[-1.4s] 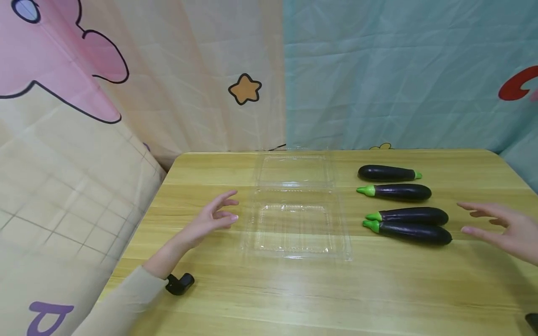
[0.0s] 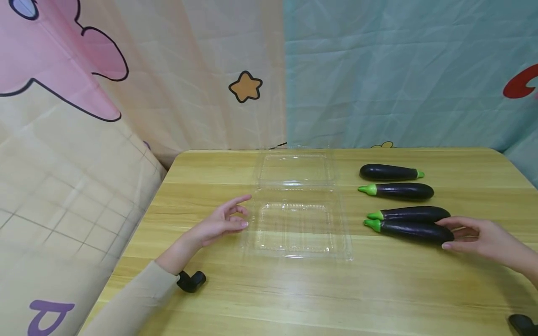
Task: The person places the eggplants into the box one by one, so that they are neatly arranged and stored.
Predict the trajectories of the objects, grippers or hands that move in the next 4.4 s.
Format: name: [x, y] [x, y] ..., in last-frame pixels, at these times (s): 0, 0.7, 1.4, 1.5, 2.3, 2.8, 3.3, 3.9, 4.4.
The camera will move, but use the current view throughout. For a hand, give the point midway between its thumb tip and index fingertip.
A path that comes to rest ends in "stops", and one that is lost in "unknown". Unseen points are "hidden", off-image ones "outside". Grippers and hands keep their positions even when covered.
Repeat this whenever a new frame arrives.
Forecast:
purple eggplant with green stem: [410, 231] [410, 229] [406, 223] [404, 221] [382, 214] [355, 212] [337, 208] [322, 202] [308, 197]
right hand: [441, 235] [442, 233] [439, 225] [438, 223] [413, 215] [386, 212] [367, 209] [347, 202] [331, 197]

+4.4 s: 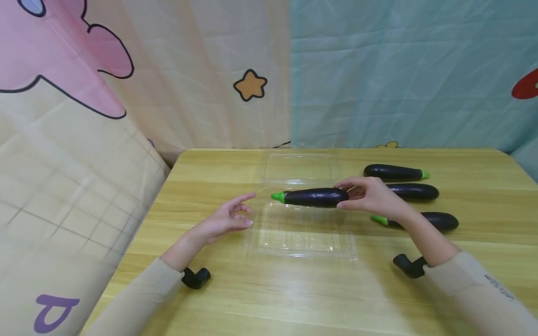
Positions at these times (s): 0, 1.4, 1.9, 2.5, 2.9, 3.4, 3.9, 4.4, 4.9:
purple eggplant with green stem: [312, 197] [297, 203] [298, 206] stops
right hand: [336, 197] [314, 202] [316, 207] [315, 211] [314, 206] [319, 195] [354, 189] [393, 192] [429, 203]

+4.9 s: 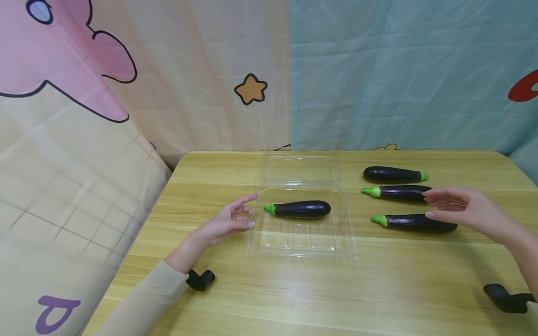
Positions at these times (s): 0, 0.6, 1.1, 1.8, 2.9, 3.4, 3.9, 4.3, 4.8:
purple eggplant with green stem: [415, 222] [415, 222] [415, 222] [415, 222] [410, 215] [406, 213] [401, 212] [397, 210] [389, 208]
right hand: [428, 204] [442, 214] [443, 218] [441, 219] [436, 214] [431, 212] [429, 208] [425, 207] [416, 204]

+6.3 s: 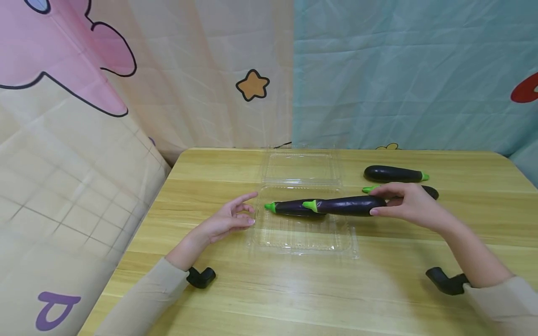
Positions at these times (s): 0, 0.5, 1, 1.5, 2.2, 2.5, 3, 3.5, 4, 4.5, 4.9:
purple eggplant with green stem: [346, 206] [332, 206] [318, 208] [309, 213] [301, 218] stops
right hand: [372, 204] [355, 205] [340, 206] [328, 210] [317, 216] [315, 217] [315, 217] [315, 221] [315, 221] [314, 217] [327, 210]

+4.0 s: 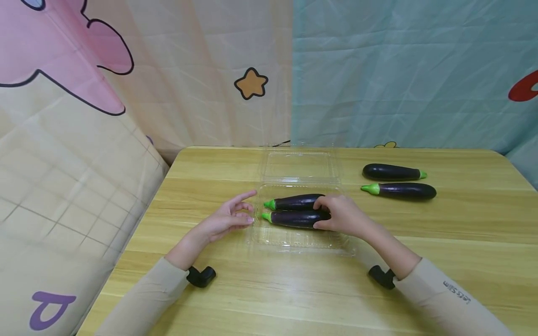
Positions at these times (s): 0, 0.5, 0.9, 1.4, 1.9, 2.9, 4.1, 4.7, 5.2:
right hand: [313, 220] [313, 216] [325, 208] [351, 200] [375, 195] [425, 187] [420, 185] stops

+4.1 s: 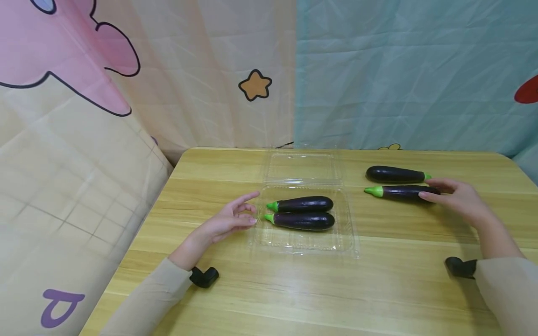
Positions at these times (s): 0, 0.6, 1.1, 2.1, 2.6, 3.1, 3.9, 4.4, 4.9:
purple eggplant with green stem: [403, 192] [405, 192] [404, 192] [400, 192] [390, 193] [378, 195] [349, 204] [333, 214] [320, 218]
right hand: [424, 188] [423, 190] [423, 191] [421, 190] [413, 190] [401, 193] [370, 200] [351, 209] [335, 213]

